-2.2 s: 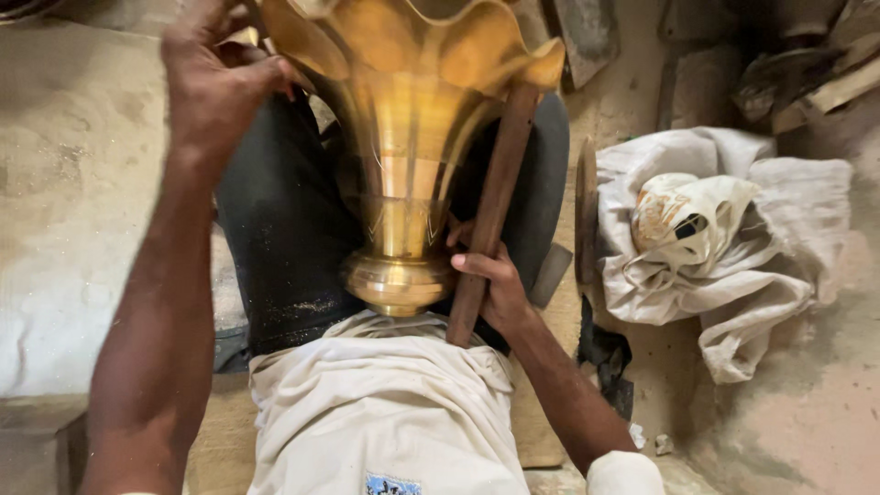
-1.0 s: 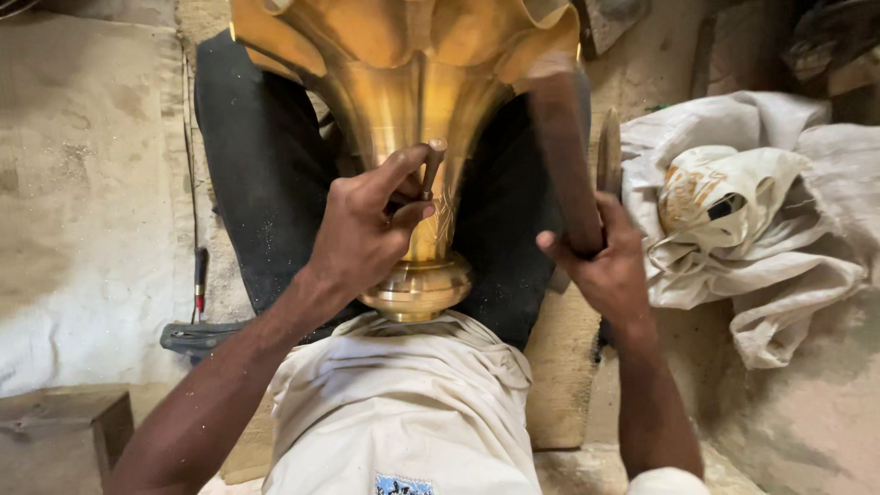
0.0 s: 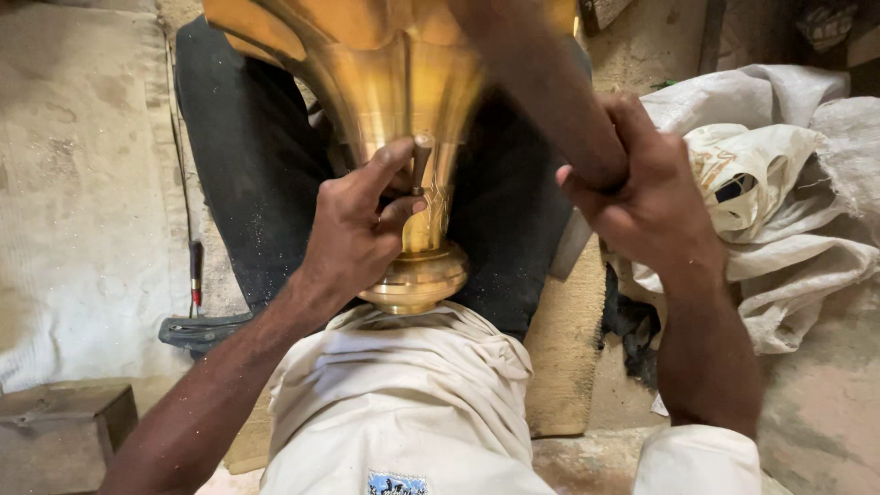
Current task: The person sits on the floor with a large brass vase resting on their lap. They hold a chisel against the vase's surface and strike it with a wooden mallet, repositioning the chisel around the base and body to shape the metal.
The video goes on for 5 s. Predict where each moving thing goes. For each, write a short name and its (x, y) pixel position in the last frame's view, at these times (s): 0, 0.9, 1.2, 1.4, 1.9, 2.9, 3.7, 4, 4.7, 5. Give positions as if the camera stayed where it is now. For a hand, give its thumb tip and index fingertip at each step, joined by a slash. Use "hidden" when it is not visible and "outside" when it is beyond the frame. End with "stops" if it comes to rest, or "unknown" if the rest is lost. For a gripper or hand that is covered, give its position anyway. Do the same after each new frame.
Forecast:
small metal chisel: (419, 168) (474, 228) (476, 252) (485, 232) (483, 237) (439, 179) (464, 213) (474, 226) (444, 190) (434, 197)
wooden stick mallet: (543, 89) (554, 258) (587, 315) (576, 277) (594, 295) (536, 140) (511, 153) (579, 217) (537, 200) (538, 206)
left hand: (421, 201)/(422, 140) (430, 221)/(501, 215) (437, 239)/(503, 248) (443, 231)/(505, 234) (443, 229)/(501, 237) (397, 205)/(436, 163) (395, 195)/(407, 164) (434, 232)/(489, 213) (404, 217)/(447, 181) (395, 219)/(443, 179)
right hand: (579, 178)/(576, 126) (544, 282)/(571, 263) (545, 287)/(569, 276) (545, 280)/(582, 271) (553, 272)/(582, 265) (591, 182)/(594, 150) (575, 194)/(587, 144) (543, 272)/(584, 247) (567, 259)/(588, 230) (569, 260)/(594, 222)

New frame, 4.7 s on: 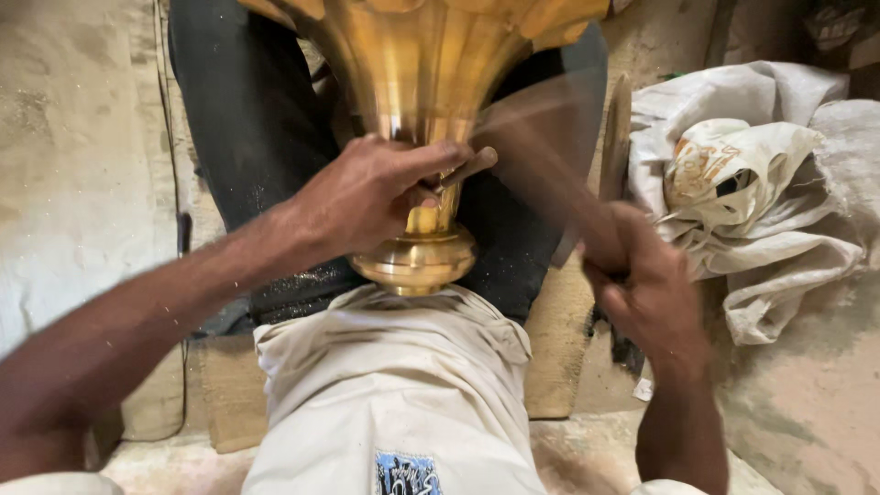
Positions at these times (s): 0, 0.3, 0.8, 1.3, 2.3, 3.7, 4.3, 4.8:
small metal chisel: (465, 170) (453, 178) (487, 183) (490, 210) (475, 260) (475, 213) (466, 251) (471, 245)
wooden stick mallet: (557, 186) (558, 192) (680, 223) (622, 271) (599, 326) (651, 269) (593, 298) (635, 310)
left hand: (421, 197)/(469, 162) (410, 198)/(464, 159) (449, 197)/(497, 167) (446, 214)/(503, 200) (444, 228)/(487, 258) (435, 224)/(483, 211) (432, 237)/(482, 245) (425, 229)/(483, 248)
right hand: (584, 246)/(607, 218) (586, 248)/(616, 211) (576, 260)/(609, 254) (562, 275)/(587, 270) (565, 284)/(582, 287) (579, 269)/(604, 263) (570, 278)/(596, 279) (574, 277)/(606, 282)

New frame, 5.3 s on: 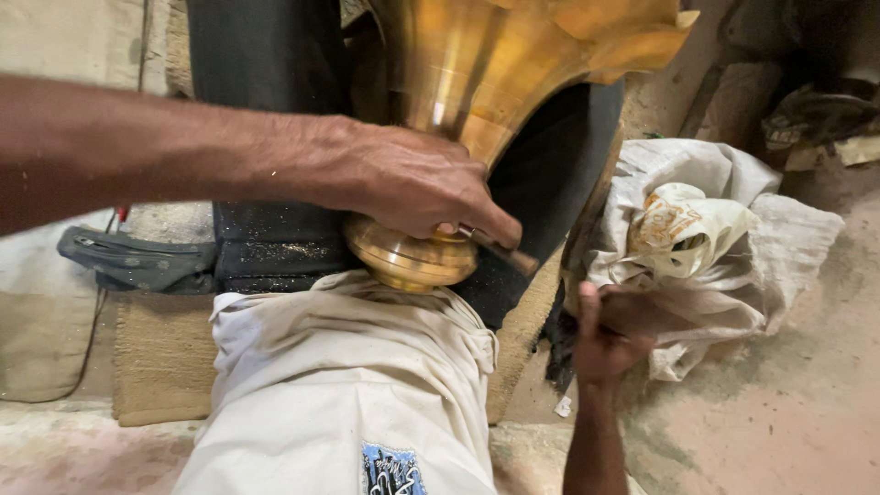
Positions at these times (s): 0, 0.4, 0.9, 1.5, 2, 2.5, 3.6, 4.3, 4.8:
small metal chisel: (500, 249) (475, 185) (401, 166) (435, 169) (500, 158) (501, 162) hidden hidden (506, 175)
wooden stick mallet: (646, 311) (587, 192) (533, 118) (568, 139) (582, 133) (582, 151) (477, 153) (600, 199) (568, 168)
left hand: (461, 218)/(503, 246) (430, 198)/(491, 175) (429, 191)/(402, 151) (443, 196)/(440, 170) (479, 187)/(513, 137) (473, 193)/(514, 144) (449, 211)/(445, 179) (435, 221)/(439, 217) (477, 203)/(515, 164)
right hand: (584, 286)/(605, 295) (630, 233)/(646, 206) (662, 159)/(663, 98) (673, 195)/(676, 129) (613, 199)/(636, 179) (615, 184)/(637, 152) (621, 198)/(631, 156) (627, 187)/(648, 171) (626, 226)/(641, 193)

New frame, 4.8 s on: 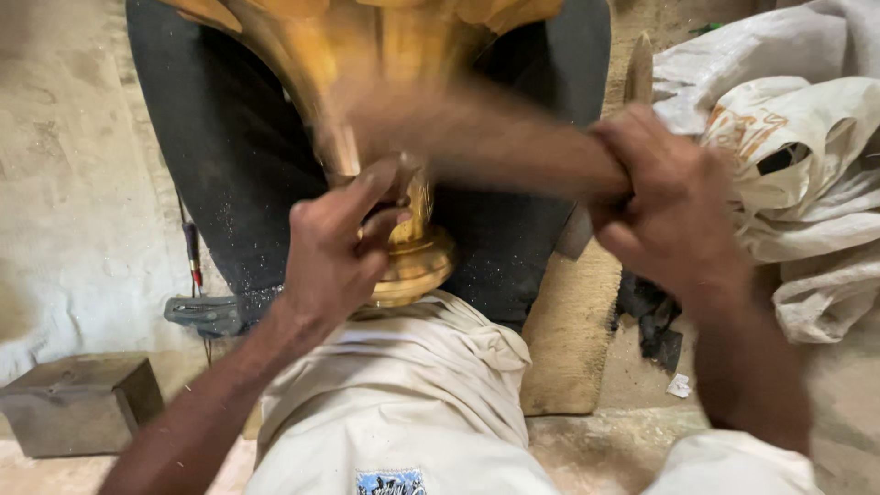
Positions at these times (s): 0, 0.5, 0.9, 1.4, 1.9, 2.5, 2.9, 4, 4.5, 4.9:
small metal chisel: (403, 179) (467, 210) (355, 171) hidden hidden (381, 165) (397, 192) hidden (412, 178) (418, 182)
wooden stick mallet: (495, 140) (545, 225) (557, 168) (497, 173) (460, 172) (519, 98) (494, 142) (369, 191) (489, 115) (610, 77)
left hand: (388, 215)/(400, 167) (422, 227)/(484, 194) (391, 205)/(378, 151) (382, 235)/(371, 213) (400, 218)/(394, 184) (383, 210)/(389, 155) (386, 204)/(406, 163) (371, 232)/(354, 219) (387, 213)/(411, 155) (382, 219)/(414, 161)
right hand: (594, 185)/(592, 142) (566, 256)/(585, 240) (572, 222)/(594, 200) (538, 126)/(550, 106) (573, 164)/(570, 137) (574, 185)/(587, 141) (584, 161)/(576, 112) (515, 181)/(512, 143) (523, 182)/(555, 137) (544, 189)/(564, 152)

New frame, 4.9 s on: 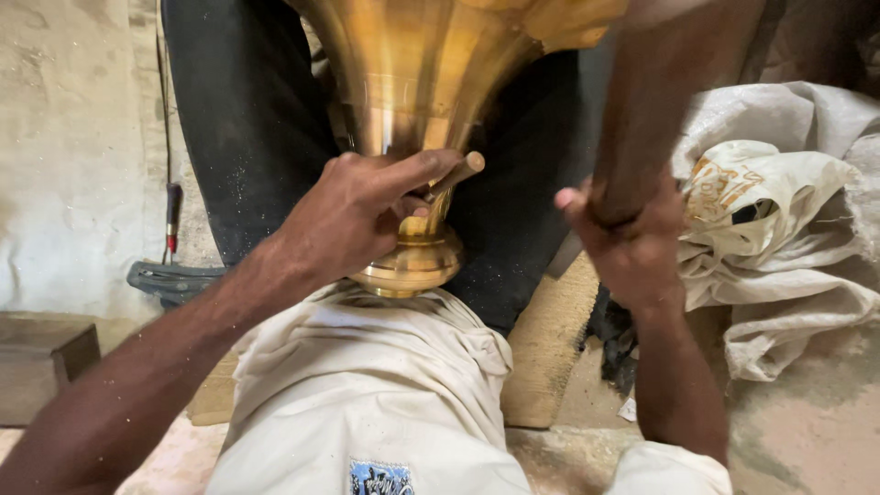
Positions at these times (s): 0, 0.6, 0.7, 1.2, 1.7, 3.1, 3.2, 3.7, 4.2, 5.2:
large fluted brass vase: (424, 89) (424, 89) (424, 89) (424, 89) (424, 89) (403, 78) (402, 76) (390, 79) stops
small metal chisel: (454, 176) (455, 189) (452, 188) (364, 194) hidden (100, 33) (80, 2) outside (359, 140) (395, 142)
wooden stick mallet: (649, 110) (562, 152) (540, 159) (415, 134) (383, 166) outside outside outside (559, 46) (525, 78)
left hand: (409, 207)/(456, 156) (395, 212)/(457, 174) (395, 214)/(453, 174) (389, 208)/(367, 188) (390, 212)/(371, 196) outside/(124, 17) outside outside (366, 194)/(369, 141) (391, 180)/(395, 113)
right hand: (568, 202)/(595, 171) (566, 212)/(590, 189) (574, 209)/(585, 179) (562, 166)/(552, 116) (542, 155)/(530, 121) outside outside outside (506, 174)/(558, 144) (550, 179)/(560, 117)

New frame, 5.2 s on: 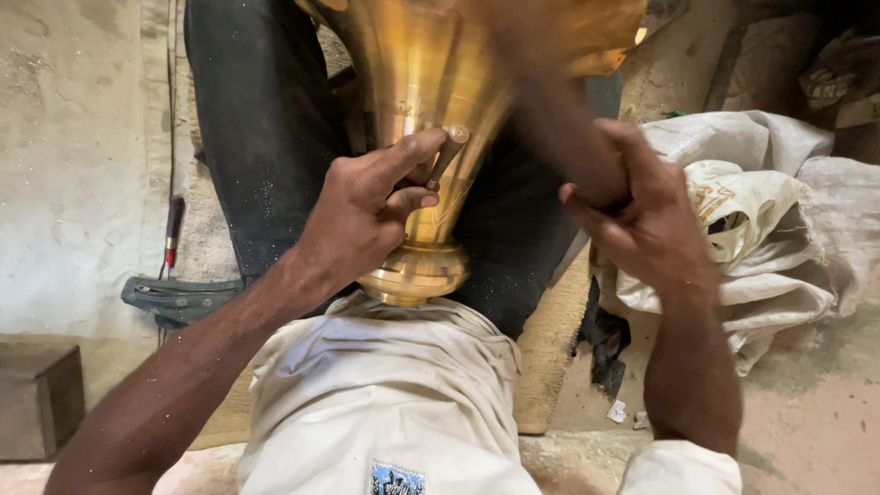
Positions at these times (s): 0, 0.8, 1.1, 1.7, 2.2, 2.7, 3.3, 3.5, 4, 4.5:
small metal chisel: (445, 158) (448, 170) (467, 178) (483, 249) (489, 250) (483, 240) (419, 172) (441, 180) (453, 197) (423, 172)
wooden stick mallet: (553, 103) (537, 135) (615, 133) (618, 323) (577, 281) (574, 275) (533, 156) (559, 174) (569, 222) (560, 186)
left hand: (437, 193)/(451, 132) (433, 203)/(452, 154) (409, 211)/(461, 165) (441, 239)/(495, 246) (441, 233)/(509, 248) (441, 221)/(499, 236) (412, 200)/(423, 155) (418, 202)/(449, 170) (403, 215)/(459, 186) (428, 210)/(429, 152)
right hand: (573, 193)/(585, 138) (596, 200)/(601, 147) (593, 234)/(604, 191) (541, 299)/(565, 311) (547, 290)/(587, 287) (565, 284)/(580, 303) (618, 202)/(633, 147) (609, 225)/(628, 185) (591, 269)/(625, 240) (598, 245)/(619, 206)

